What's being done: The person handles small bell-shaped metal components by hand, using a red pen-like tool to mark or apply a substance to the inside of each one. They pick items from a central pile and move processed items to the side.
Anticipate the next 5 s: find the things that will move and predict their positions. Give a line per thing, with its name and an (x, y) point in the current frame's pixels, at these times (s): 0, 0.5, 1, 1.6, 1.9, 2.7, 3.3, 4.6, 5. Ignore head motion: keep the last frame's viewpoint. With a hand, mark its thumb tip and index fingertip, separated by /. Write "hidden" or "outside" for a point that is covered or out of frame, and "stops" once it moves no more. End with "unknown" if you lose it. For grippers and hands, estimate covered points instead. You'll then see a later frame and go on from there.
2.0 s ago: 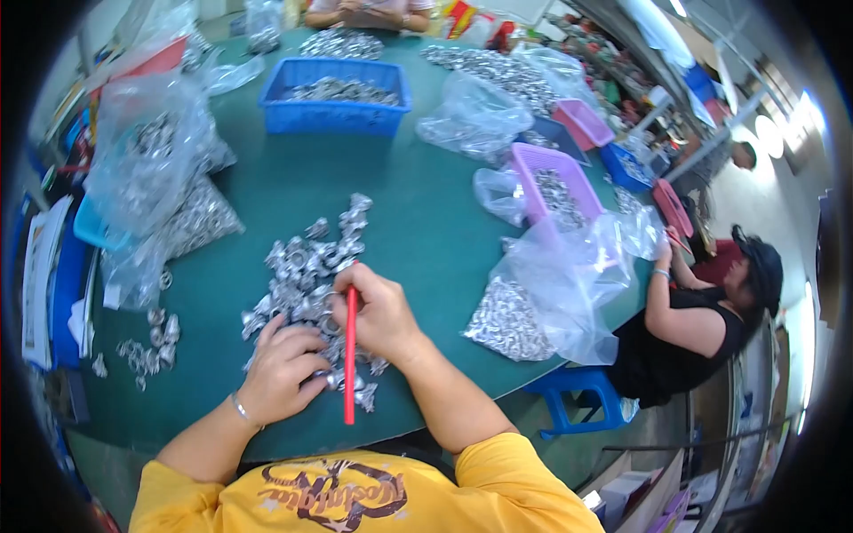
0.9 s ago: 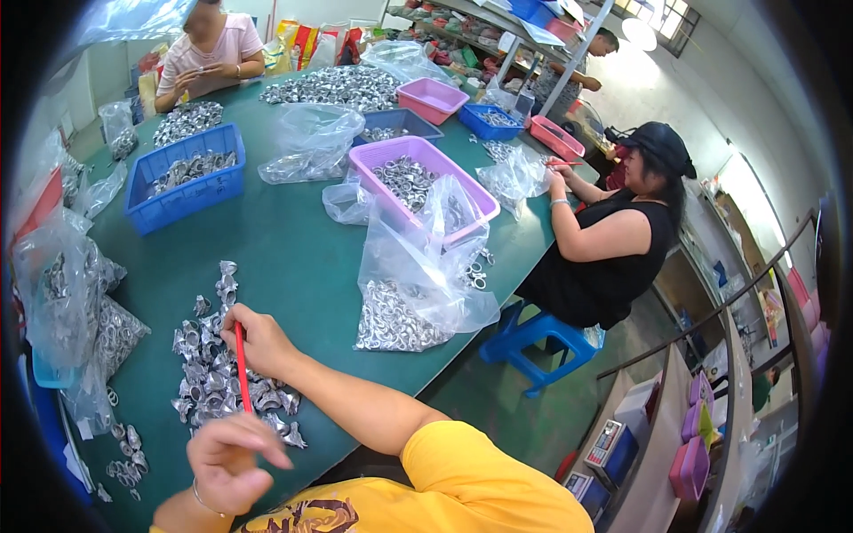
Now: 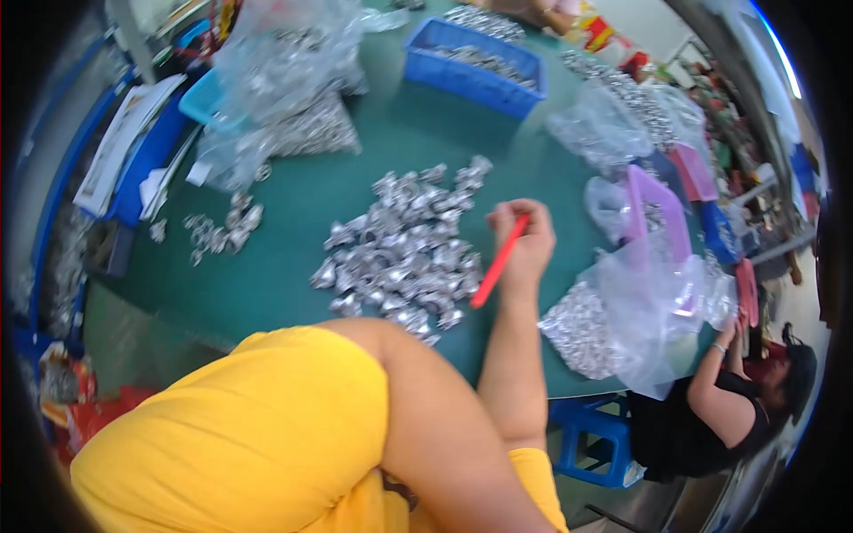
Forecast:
red marking pencil: (501, 259) (520, 255) (516, 257) (575, 270) (567, 255) (559, 246) (446, 291) (500, 286) (497, 287)
silver bell-shaped metal piece: (480, 165) (480, 165) (480, 165) (480, 165) (480, 165) (458, 181) hidden hidden hidden
left hand: outside outside outside (475, 171)/(484, 166) (468, 178)/(452, 173) (457, 176)/(449, 172) (392, 247)/(404, 224) (403, 265)/(405, 235) (402, 269)/(406, 241)
right hand: (499, 205)/(506, 208) (510, 202)/(515, 204) (506, 205)/(512, 207) (566, 200)/(544, 191) (556, 199)/(532, 195) (529, 195)/(511, 192) (401, 238)/(410, 225) (446, 235)/(450, 244) (435, 240)/(444, 261)

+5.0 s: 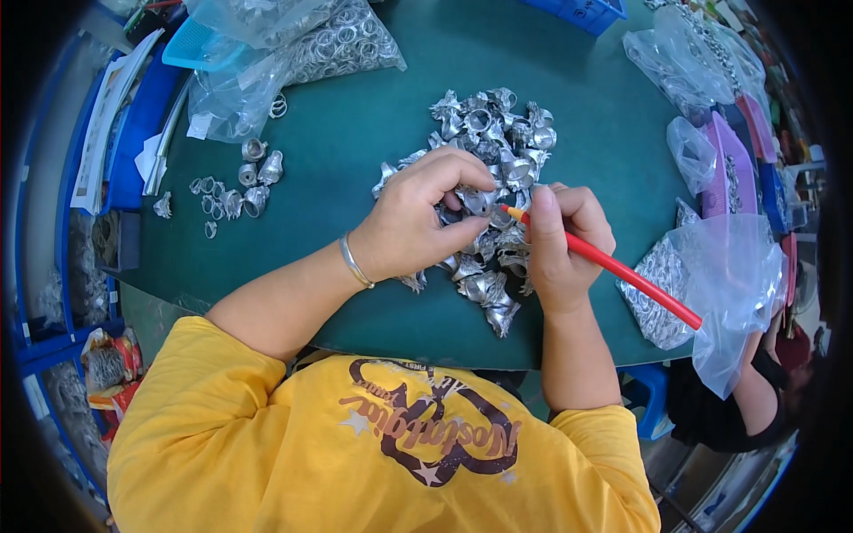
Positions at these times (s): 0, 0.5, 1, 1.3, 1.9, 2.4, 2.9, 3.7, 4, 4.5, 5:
red marking pencil: (604, 261) (586, 261) (598, 258) (611, 253) (608, 250) (616, 246) (614, 245) (614, 246) (607, 263) (612, 257) (577, 258)
silver bell-shaped metal piece: (476, 200) (475, 202) (476, 206) (481, 200) (480, 198) (455, 167) outside hidden hidden hidden hidden
silver bell-shaped metal piece: hidden hidden hidden hidden hidden hidden hidden (490, 189) (481, 209) (479, 208) (500, 202)
left hand: (481, 221)/(488, 188) (483, 223)/(493, 192) (482, 222)/(492, 194) (485, 223)/(488, 187) (486, 220)/(488, 184) (439, 150)/(458, 152) (299, 3)/outside (478, 209)/(477, 191) (492, 225)/(491, 191) (479, 229)/(487, 190) (479, 205)/(485, 172)
right hand: (531, 191)/(538, 218) (502, 196)/(516, 214) (516, 188)/(527, 210) (547, 178)/(549, 203) (535, 180)/(541, 202) (562, 168)/(551, 181) (561, 168)/(551, 182) (561, 164)/(551, 176) (528, 200)/(537, 221) (547, 176)/(544, 182) (514, 208)/(532, 180)

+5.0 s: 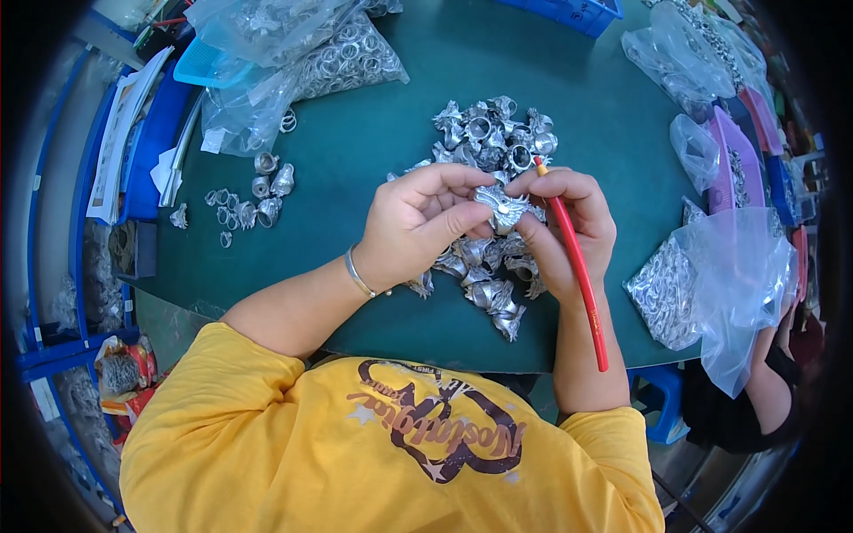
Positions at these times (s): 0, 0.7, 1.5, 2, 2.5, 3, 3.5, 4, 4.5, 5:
red marking pencil: (577, 260) (610, 247) (580, 248) (574, 263) (607, 254) (615, 218) (611, 224) (621, 236) stops
silver bell-shaped metal piece: hidden hidden (498, 182) (489, 200) (488, 200) (482, 199) (479, 208) (487, 210) stops
left hand: (480, 211)/(486, 179) outside (496, 190)/(501, 164) (490, 229)/(486, 184) (485, 222)/(489, 181) (478, 214)/(488, 184) (479, 219)/(489, 191) (492, 229)/(489, 194) (493, 225)/(491, 185) (494, 223)/(492, 186)
right hand: (515, 213)/(530, 185) (584, 178)/(603, 147) (528, 179)/(542, 160) (504, 217)/(512, 199) (560, 197)/(560, 171) (547, 193)/(550, 194) (517, 200)/(527, 207) (541, 204)/(550, 210) (547, 195)/(558, 205) (532, 198)/(542, 201)

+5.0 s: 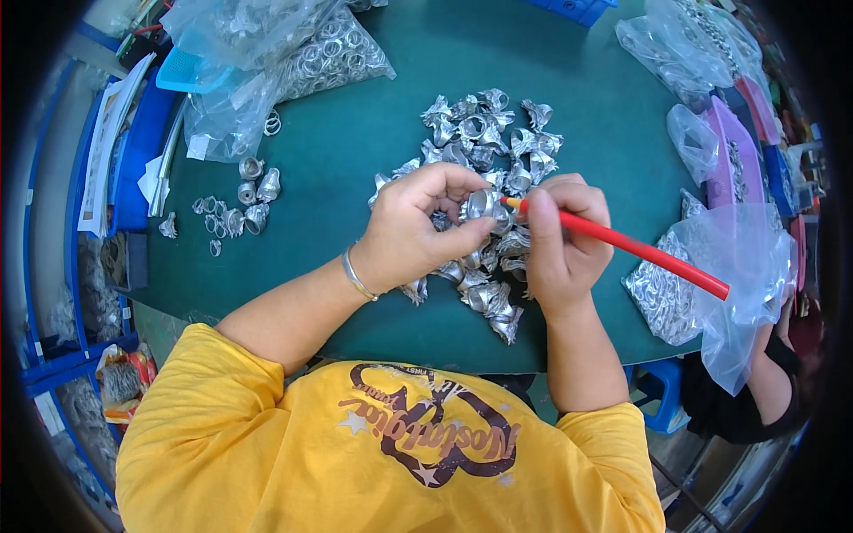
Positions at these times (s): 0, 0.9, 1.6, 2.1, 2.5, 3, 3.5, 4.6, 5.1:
red marking pencil: (618, 240) (591, 250) (573, 244) (598, 262) (589, 254) (548, 255) (560, 257) (568, 255) (537, 268)
silver bell-shaped metal piece: (482, 208) outside hidden hidden hidden hidden hidden hidden hidden
silver bell-shaped metal piece: hidden hidden (475, 231) (461, 223) (457, 229) (471, 206) (478, 203) hidden hidden
left hand: (487, 224)/(484, 185) outside (476, 255)/(484, 218) (469, 243)/(473, 208) (464, 237)/(474, 212) (466, 220)/(458, 186) (450, 204)/(463, 194) (433, 207)/(421, 195) (456, 238)/(451, 176)
right hand: (527, 198)/(537, 201) (569, 177)/(561, 169) (523, 172)/(525, 168) (519, 214)/(524, 221) (493, 220)/(508, 232) (482, 217)/(498, 191) (487, 218)/(508, 192) (518, 182)/(524, 180) (470, 229)/(486, 202)

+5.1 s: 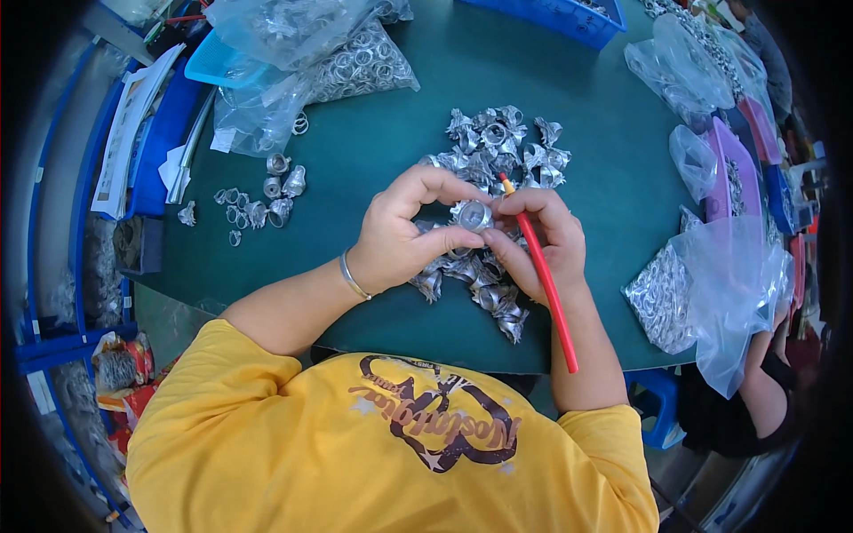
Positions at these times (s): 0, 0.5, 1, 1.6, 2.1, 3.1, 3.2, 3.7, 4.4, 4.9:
red marking pencil: (544, 270) (607, 265) (587, 264) (602, 274) (591, 279) (582, 260) (586, 256) (572, 268) (569, 260) (543, 257)
silver bell-shaped metal piece: (472, 216) (471, 224) (471, 229) (475, 225) (477, 225) (499, 208) (507, 204) (474, 124) hidden hidden
left hand: (471, 240)/(471, 183) (477, 241)/(471, 210) (475, 239)/(474, 221) (480, 252)/(473, 210) (484, 252)/(471, 208) (450, 215)/(456, 204) (439, 230)/(456, 211) (462, 142)/(467, 122) (442, 177)/(426, 174) (445, 209)/(437, 175)
right hand: (484, 232)/(501, 208) (534, 222)/(538, 210) (500, 221)/(519, 234) (534, 225)/(549, 233) (508, 234)/(527, 243) (515, 214)/(534, 196) (522, 209)/(540, 194) (533, 202)/(533, 194) (531, 188)/(529, 185) (502, 203)/(517, 180)

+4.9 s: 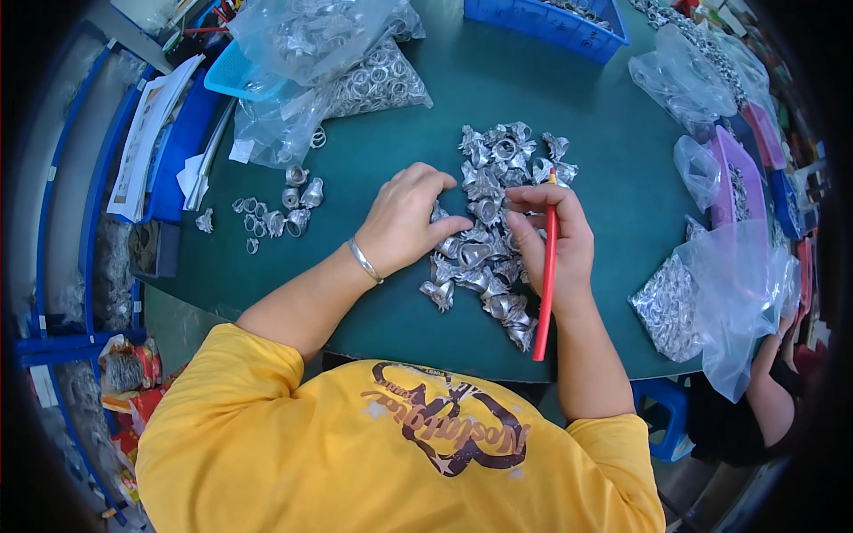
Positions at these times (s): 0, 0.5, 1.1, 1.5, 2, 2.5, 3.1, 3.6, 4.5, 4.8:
red marking pencil: (549, 266) (545, 277) (528, 278) (548, 274) (539, 273) (558, 281) (619, 270) (597, 276) (592, 279) (598, 275)
silver bell-shaped metal piece: hidden hidden hidden hidden (486, 225) (486, 231) (480, 242) (481, 246) (481, 241) (481, 237)
left hand: (456, 223)/(447, 190) (468, 226)/(463, 202) (483, 237)/(486, 213) (475, 236)/(462, 212) (476, 223)/(481, 206) (487, 251)/(489, 217) (482, 258)/(489, 230) (485, 253)/(487, 234) (491, 256)/(485, 227) (483, 258)/(487, 227)
right hand: (510, 216)/(523, 193) (496, 228)/(509, 206) (499, 236)/(504, 228) (519, 220)/(524, 212) (497, 233)/(514, 215) (516, 224)/(526, 214) (562, 222)/(563, 208) (519, 238)/(534, 249) (519, 234)/(536, 249) (520, 230)/(536, 243)

